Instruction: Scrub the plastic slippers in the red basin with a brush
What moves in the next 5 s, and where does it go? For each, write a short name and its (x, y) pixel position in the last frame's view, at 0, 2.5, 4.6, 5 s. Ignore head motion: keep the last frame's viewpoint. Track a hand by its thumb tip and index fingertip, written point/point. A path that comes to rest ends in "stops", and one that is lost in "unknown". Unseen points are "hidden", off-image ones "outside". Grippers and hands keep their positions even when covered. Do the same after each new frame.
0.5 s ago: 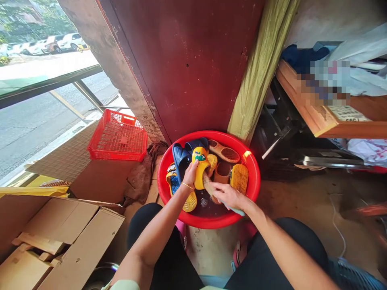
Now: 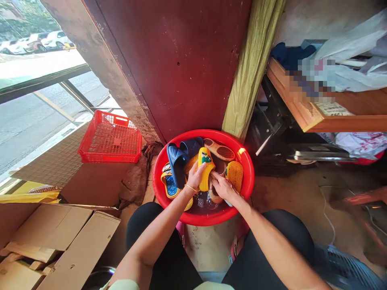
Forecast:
scrub brush with light blue handle: (214, 182) (224, 177) (220, 159) (201, 165)
yellow clog with green charm: (205, 167) (200, 172) (196, 170) (189, 169)
left hand: (207, 165)/(206, 161) (192, 165)/(200, 169) (202, 174)/(206, 172) (198, 171)/(203, 169)
right hand: (214, 181)/(209, 171) (227, 185)/(223, 176) (221, 177)/(218, 165) (218, 180)/(211, 169)

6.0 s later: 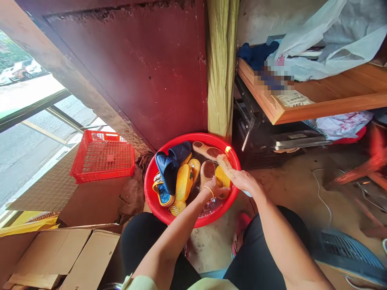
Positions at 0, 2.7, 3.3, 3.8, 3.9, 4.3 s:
scrub brush with light blue handle: (227, 168) (196, 173) (200, 166) (181, 190) (198, 174) (200, 180)
yellow clog with green charm: (223, 177) (189, 184) (188, 180) (190, 175) (186, 180) (187, 178)
left hand: (226, 189)/(218, 178) (186, 185)/(192, 187) (180, 184)/(193, 184) (181, 183)/(192, 183) (180, 182)/(191, 183) (180, 182)/(189, 182)
right hand: (232, 177)/(227, 171) (206, 191)/(201, 181) (204, 184)/(201, 174) (197, 203)/(190, 193) (203, 191)/(198, 181) unknown

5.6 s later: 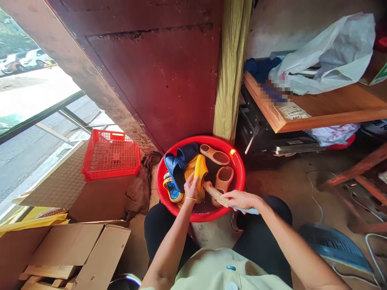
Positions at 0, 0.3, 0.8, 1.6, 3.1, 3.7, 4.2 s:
scrub brush with light blue handle: (219, 197) (234, 182) (236, 181) (220, 183) (219, 170) (214, 205) (216, 197)
yellow clog with green charm: (200, 172) (193, 162) (192, 170) stops
beige cross-strap slipper: (223, 182) (223, 182) (223, 182) (213, 177) (206, 176) (199, 178) hidden
left hand: (198, 178)/(196, 173) (190, 172)/(188, 167) (215, 181)/(211, 171) (217, 196)/(204, 178) (211, 192)/(200, 180) (196, 185)/(204, 183) unknown
right hand: (225, 206)/(219, 203) (235, 187)/(232, 181) (237, 186)/(234, 180) (231, 196)/(224, 185) (224, 187)/(220, 176) (224, 218)/(216, 209) (215, 193)/(208, 189)

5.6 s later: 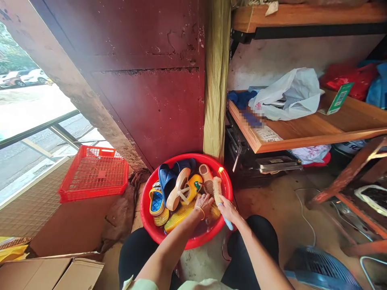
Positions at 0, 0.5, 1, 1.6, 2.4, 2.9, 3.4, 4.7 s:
scrub brush with light blue handle: (219, 197) (215, 198) (209, 199) (213, 211) (199, 203) (212, 198) (203, 202) (216, 196)
yellow slipper with striped cartoon straps: (213, 210) (199, 201) (191, 193) (203, 202) (182, 195) (176, 198) (169, 207) (160, 191)
left hand: (209, 215)/(214, 205) (198, 191)/(197, 191) (191, 203)/(188, 189) (195, 203)/(203, 205) (187, 206)/(186, 198) (182, 205)/(183, 198) (175, 195)/(176, 192) (167, 173)/(164, 172)
right hand: (218, 206)/(216, 197) (217, 212)/(214, 199) (209, 209)/(208, 197) (218, 228)/(211, 212) (206, 219)/(201, 206) (218, 217)/(212, 204) (213, 209)/(202, 205) (220, 208)/(218, 198)

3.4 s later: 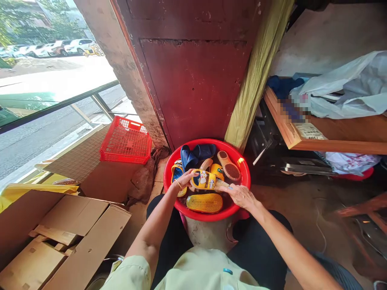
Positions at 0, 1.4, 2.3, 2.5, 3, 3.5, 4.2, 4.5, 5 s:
scrub brush with light blue handle: (221, 186) (235, 183) (243, 182) (243, 184) (203, 166) (212, 184) (209, 186) (215, 192) (216, 190)
beige cross-strap slipper: (229, 166) (229, 166) (229, 165) (226, 158) (196, 166) (198, 174) (201, 175) (204, 179) (200, 171)
yellow slipper with striped cartoon straps: (203, 180) (192, 165) (211, 165) stops
left hand: (197, 174)/(198, 171) (192, 153)/(188, 152) (233, 177)/(234, 167) (224, 163)/(223, 155) (196, 177)/(197, 170) (192, 176)/(193, 169) (191, 164)/(196, 167) (195, 169)/(198, 169) (190, 162)/(194, 163)
right hand: (231, 194)/(220, 188) (237, 195)/(236, 186) (241, 189)/(241, 185) (242, 190)/(243, 185) (212, 187)/(208, 176) (219, 197)/(214, 186) (213, 190)/(207, 185) (223, 203)/(216, 195) (228, 203)/(218, 195)

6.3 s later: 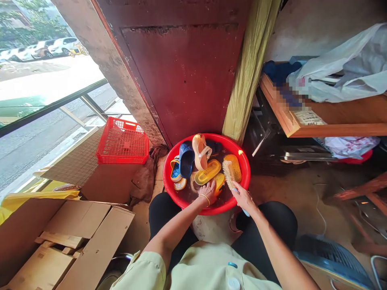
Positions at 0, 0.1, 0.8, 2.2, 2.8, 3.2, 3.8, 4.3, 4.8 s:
scrub brush with light blue handle: (230, 178) (231, 180) (210, 175) (219, 191) (219, 191) (218, 190) (224, 196) (206, 180) (196, 181)
yellow clog with green charm: (218, 184) (214, 182) (214, 179) hidden (210, 175) (210, 175) (210, 174) (213, 173) (210, 171)
left hand: (219, 200)/(216, 183) (217, 190)/(215, 179) (211, 186)/(212, 178) unknown
right hand: (233, 190)/(232, 182) (232, 190)/(232, 183) (219, 189)/(215, 179) (214, 185)/(210, 184) (212, 182)/(209, 180) (220, 195)/(217, 195) (232, 206)/(226, 199) (216, 194)/(213, 184) (208, 195)/(201, 185)

